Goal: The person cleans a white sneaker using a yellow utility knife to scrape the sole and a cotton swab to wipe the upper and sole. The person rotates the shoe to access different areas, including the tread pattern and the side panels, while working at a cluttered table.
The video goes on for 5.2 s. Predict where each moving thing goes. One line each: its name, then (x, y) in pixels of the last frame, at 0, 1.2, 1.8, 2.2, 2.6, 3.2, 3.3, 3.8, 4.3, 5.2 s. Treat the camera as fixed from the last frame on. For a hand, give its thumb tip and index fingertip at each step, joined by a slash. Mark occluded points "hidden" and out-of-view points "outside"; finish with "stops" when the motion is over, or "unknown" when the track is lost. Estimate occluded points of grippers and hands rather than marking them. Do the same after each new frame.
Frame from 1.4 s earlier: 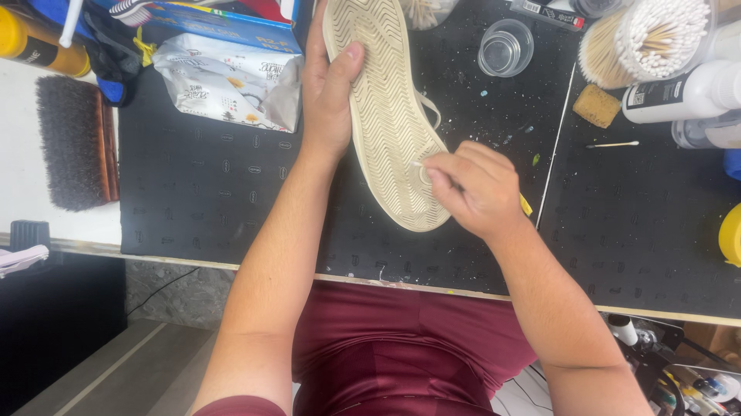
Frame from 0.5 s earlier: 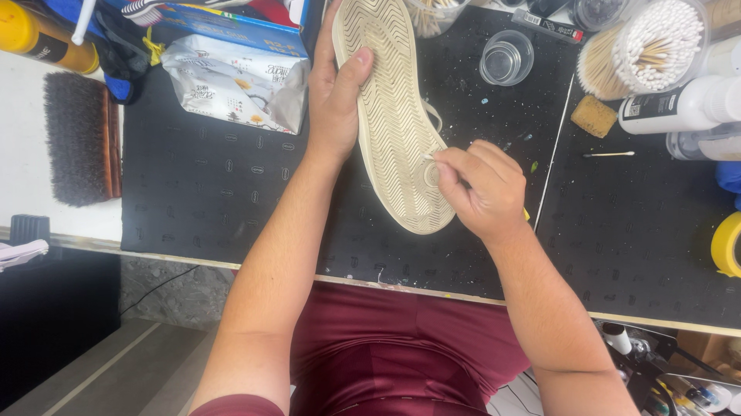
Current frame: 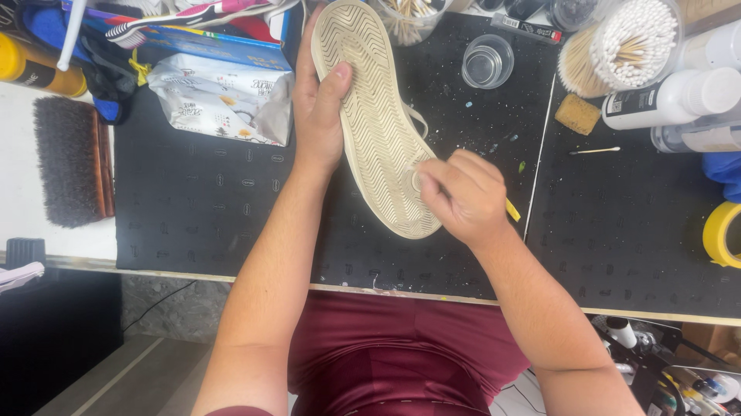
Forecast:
wooden cotton swab: (431, 172) (429, 174) (423, 183) (430, 171) (460, 140) (517, 69) (514, 70) (464, 151) (427, 169) (424, 178)
left hand: (344, 68)/(327, 16) (345, 69)/(327, 16) (345, 68)/(327, 14) (344, 68)/(326, 14) (344, 65)/(327, 5) (342, 55)/(331, 5) (350, 62)/(332, 3) (366, 85)/(327, 0) (362, 87)/(325, 5) (364, 90)/(322, 12)
right hand: (424, 171)/(423, 166) (427, 170)/(425, 167) (426, 171)/(424, 169) (425, 169)/(425, 167) (456, 144)/(461, 139) (514, 70)/(527, 70) (509, 72)/(521, 70) (479, 158)/(494, 154) (433, 174)/(427, 164) (417, 174)/(417, 168)

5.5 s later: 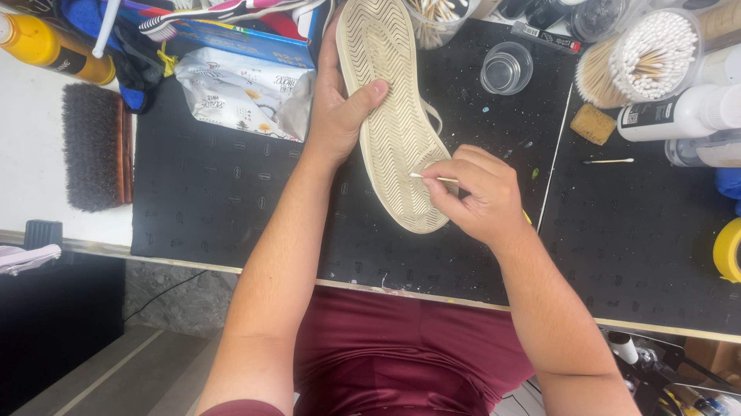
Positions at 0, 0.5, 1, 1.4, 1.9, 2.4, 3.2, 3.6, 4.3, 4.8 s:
wooden cotton swab: (437, 178) (437, 172) (439, 166) (434, 179) (436, 170) (436, 168) (434, 168) (433, 173) (435, 170) (465, 152)
right hand: (430, 174)/(430, 168) (429, 173)/(429, 167) (429, 172)/(429, 163) (429, 174)/(428, 167) (428, 173)/(427, 166) (427, 173)/(426, 166) (425, 170)/(424, 163) (428, 171)/(429, 164) (429, 172)/(428, 163) (463, 143)/(466, 139)

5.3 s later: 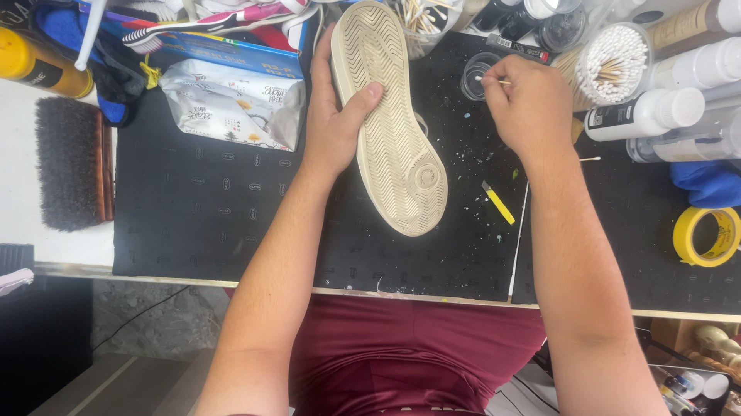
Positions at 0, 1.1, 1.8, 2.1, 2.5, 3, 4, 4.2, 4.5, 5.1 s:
wooden cotton swab: (496, 81) (423, 179) (420, 178) (417, 183) stops
right hand: (487, 79)/(494, 79) (417, 182)/(415, 174) (411, 177)/(412, 171) stops

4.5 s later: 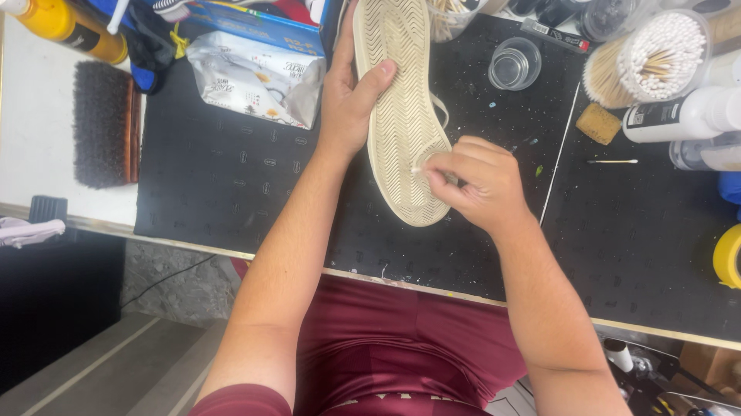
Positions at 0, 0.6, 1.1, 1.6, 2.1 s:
wooden cotton swab: (435, 172) (437, 170) (438, 171) (443, 175) (534, 73)
right hand: (428, 170)/(430, 165) (432, 167)/(432, 161) (435, 171)/(432, 165) (442, 177)/(439, 169) (528, 74)/(538, 81)

